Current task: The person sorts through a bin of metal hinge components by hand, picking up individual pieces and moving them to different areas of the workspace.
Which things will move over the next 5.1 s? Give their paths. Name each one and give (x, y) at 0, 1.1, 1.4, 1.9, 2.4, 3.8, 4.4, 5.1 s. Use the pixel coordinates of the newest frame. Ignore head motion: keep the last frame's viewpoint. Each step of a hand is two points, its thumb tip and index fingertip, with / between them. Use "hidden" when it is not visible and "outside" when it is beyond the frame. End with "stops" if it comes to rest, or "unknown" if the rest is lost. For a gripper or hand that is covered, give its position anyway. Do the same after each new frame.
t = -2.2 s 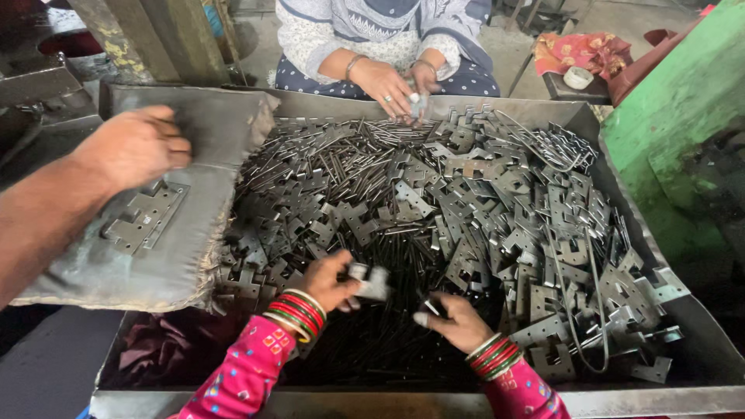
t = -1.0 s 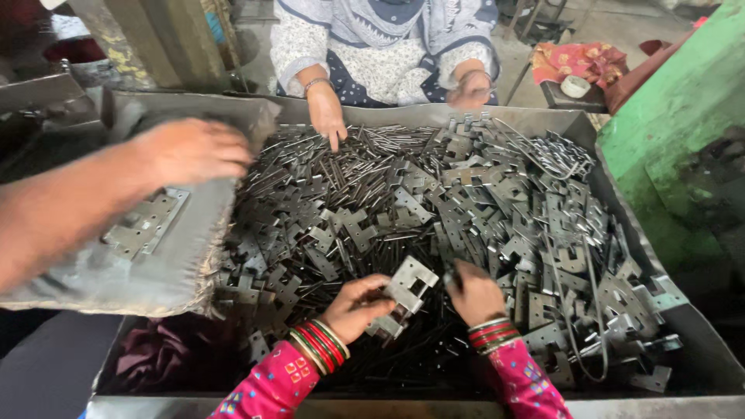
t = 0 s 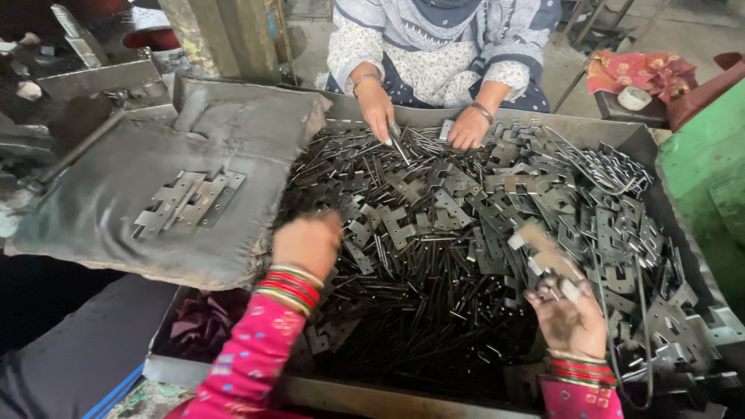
steel hinge leaf: (545, 262) (526, 305) (516, 326) (422, 262) (204, 191) (205, 211) (205, 211) hidden
steel hinge leaf: hidden (392, 272) (417, 264) (423, 262) hidden (215, 211) (215, 211) hidden
steel hinge leaf: hidden hidden hidden hidden (527, 320) (507, 310) (431, 321) (210, 199)
steel hinge leaf: hidden hidden hidden hidden hidden (380, 304) (425, 320) (213, 199)
left hand: (331, 232)/(330, 231) (371, 264)/(376, 242) (396, 274)/(405, 253) (391, 284)/(397, 258) (189, 206)/(186, 197) (369, 285)/(366, 281) (439, 336)/(434, 310) (217, 204)/(210, 176)
right hand: (568, 289)/(560, 270) (501, 315)/(500, 304) (512, 310)/(495, 299) (516, 383)/(517, 359) (537, 328)/(543, 317) (480, 317)/(476, 311) (454, 318)/(432, 311) (487, 374)/(496, 338)

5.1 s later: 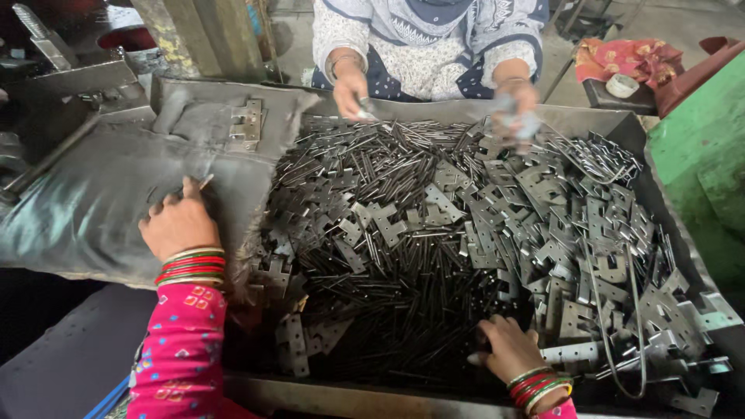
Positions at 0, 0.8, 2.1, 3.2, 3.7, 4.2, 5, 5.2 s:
steel hinge leaf: (186, 196) (167, 205) hidden hidden hidden hidden hidden hidden
steel hinge leaf: (190, 196) (177, 209) hidden hidden hidden hidden hidden hidden
steel hinge leaf: hidden (542, 316) (425, 323) (162, 214) (162, 214) (162, 214) hidden hidden
steel hinge leaf: hidden hidden hidden (612, 342) (413, 345) (409, 341) (491, 327) (489, 331)
left hand: (193, 200)/(185, 171) (315, 274)/(314, 276) (428, 343)/(425, 304) (335, 324)/(334, 303) (338, 317)/(344, 295) (340, 314)/(340, 285) (355, 303)/(361, 269) (368, 295)/(366, 290)
right hand: (473, 362)/(481, 327) (559, 308)/(547, 320) (433, 330)/(432, 304) (636, 315)/(606, 323) (417, 363)/(417, 338) (430, 349)/(419, 335) (483, 322)/(468, 316) (492, 308)/(473, 313)

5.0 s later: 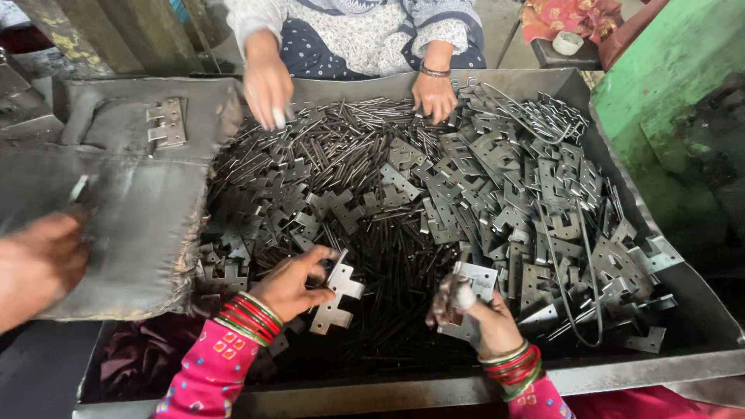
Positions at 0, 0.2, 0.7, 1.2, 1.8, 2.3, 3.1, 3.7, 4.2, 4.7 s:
steel hinge leaf: (468, 300) (466, 304) (415, 298) (328, 225) (110, 237) (107, 235) hidden hidden hidden hidden
steel hinge leaf: (336, 298) (345, 288) (408, 299) (328, 225) (224, 230) (128, 234) hidden hidden hidden hidden
steel hinge leaf: hidden hidden hidden hidden (486, 289) (496, 306) (427, 278) (349, 246) (138, 208) (138, 226)
steel hinge leaf: hidden hidden hidden hidden hidden hidden (312, 237) (347, 247) (261, 237) (158, 226)
left hand: (329, 296)/(332, 261) (341, 287)/(339, 281) (416, 326)/(414, 292) (313, 250)/(313, 219) (219, 222)/(190, 218) (298, 319)/(296, 312) (297, 252)/(304, 226) (329, 276)/(332, 247) (151, 216)/(138, 198) (273, 262)/(274, 252)
right hand: (457, 298)/(442, 294) (465, 282)/(447, 290) (438, 300)/(425, 285) (518, 327)/(511, 307) (522, 289)/(509, 286) (464, 314)/(465, 300) (411, 294)/(408, 290) (427, 321)/(441, 289) (522, 291)/(555, 294) (568, 282)/(550, 258)

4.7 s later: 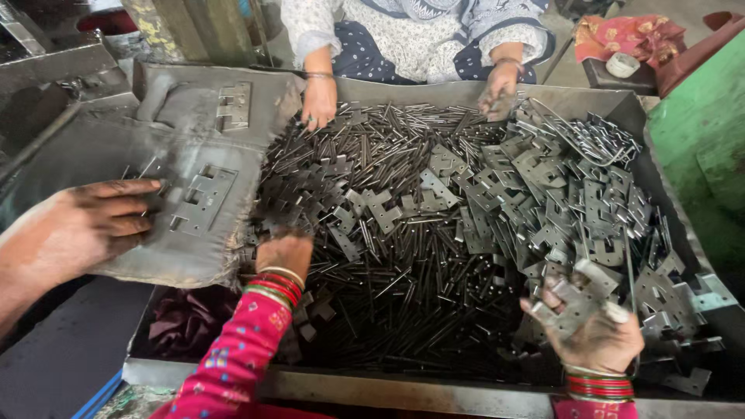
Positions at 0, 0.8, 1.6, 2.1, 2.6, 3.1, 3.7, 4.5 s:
steel hinge leaf: (576, 299) (398, 320) (378, 278) (406, 283) (292, 248) (147, 204) stops
steel hinge leaf: hidden (355, 259) (386, 269) (406, 283) (302, 250) (162, 205) stops
steel hinge leaf: hidden hidden hidden hidden (497, 302) (575, 301) (417, 321) (506, 288)
left hand: (301, 252)/(303, 243) (347, 242)/(365, 237) (371, 280)/(379, 257) (383, 305)/(392, 280) (168, 179)/(167, 167) (308, 274)/(303, 264) (309, 264)/(315, 251) (352, 249)/(348, 228)
right hand: (601, 302)/(583, 276) (396, 342)/(395, 326) (476, 351)/(468, 322) (532, 374)/(522, 338) (524, 310)/(527, 302) (599, 298)/(574, 281) (414, 327)/(424, 314) (501, 281)/(492, 268)

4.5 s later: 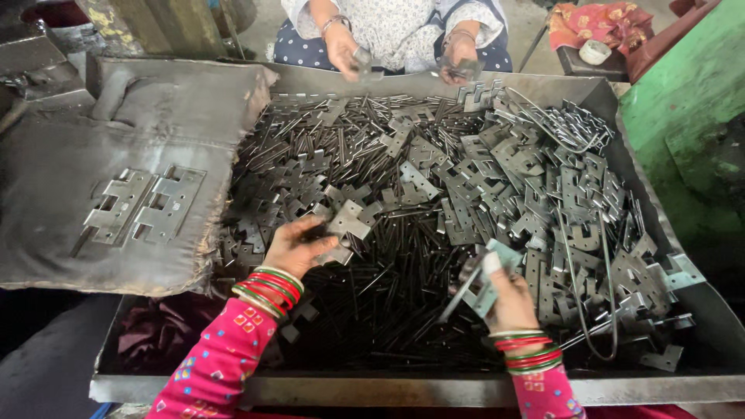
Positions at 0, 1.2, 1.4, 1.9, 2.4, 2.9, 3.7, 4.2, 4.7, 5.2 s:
steel hinge leaf: (489, 277) (56, 179) (56, 199) (56, 199) (56, 199) hidden hidden hidden hidden hidden
steel hinge leaf: (342, 230) (62, 178) (72, 200) (72, 200) (72, 200) hidden hidden hidden hidden hidden
steel hinge leaf: hidden (500, 334) (508, 293) (476, 300) (371, 332) (444, 300) (349, 226) (49, 169) (4, 198) hidden
steel hinge leaf: hidden hidden hidden hidden (325, 258) (344, 280) (349, 226) (54, 169) (25, 193) hidden
steel hinge leaf: hidden hidden hidden hidden hidden hidden hidden (521, 310) (551, 271) (431, 308)
left hand: (333, 243)/(328, 221) (72, 173)/(53, 167) (232, 216)/(247, 215) (307, 276)/(294, 262) (323, 267)/(316, 245) (337, 260)/(345, 257) (319, 256)/(334, 232) (29, 184)/(30, 180) (301, 247)/(298, 246) (301, 280)/(286, 268)
right hand: (484, 269)/(475, 256) (510, 340)/(507, 321) (524, 306)/(519, 286) (461, 288)/(451, 291) (380, 337)/(370, 323) (443, 285)/(427, 276) (520, 323)/(524, 303) (554, 306)/(553, 295) (556, 310)/(557, 274) (416, 324)/(415, 308)

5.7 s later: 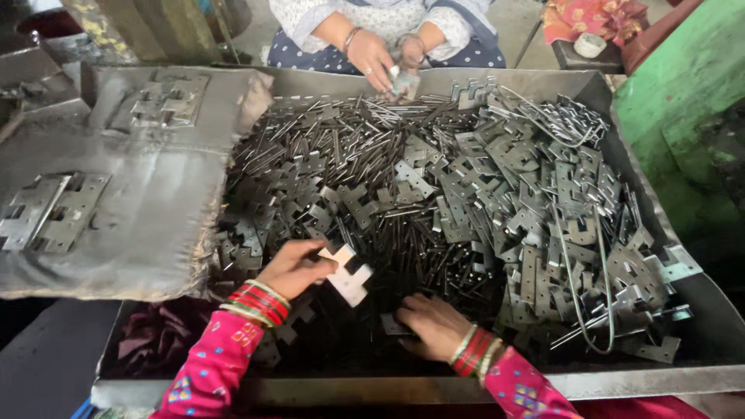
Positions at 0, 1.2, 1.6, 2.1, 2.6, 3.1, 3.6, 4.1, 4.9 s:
steel hinge leaf: (396, 325) (86, 187) (98, 211) (98, 211) (98, 211) (98, 211) hidden hidden hidden
steel hinge leaf: (346, 274) (97, 186) (115, 211) (115, 211) (115, 211) (115, 211) hidden hidden hidden
steel hinge leaf: hidden hidden hidden (546, 269) (383, 337) (445, 287) (389, 296) (100, 187) (109, 205)
steel hinge leaf: hidden hidden hidden hidden hidden (324, 262) (384, 296) (105, 186) (126, 206)
left hand: (332, 269)/(334, 256) (116, 194)/(101, 174) (313, 265)/(301, 255) (307, 308)/(308, 304) (322, 317)/(313, 303) (314, 256)/(320, 239) (384, 308)/(382, 282) (110, 189)/(102, 179) (319, 247)/(324, 239)
right hand: (409, 335)/(405, 321) (510, 299)/(540, 281) (519, 298)/(536, 279) (567, 289)/(558, 271) (390, 354)/(391, 325) (431, 292)/(424, 287) (413, 304)/(405, 288) (504, 299)/(539, 276) (602, 264)/(540, 257)

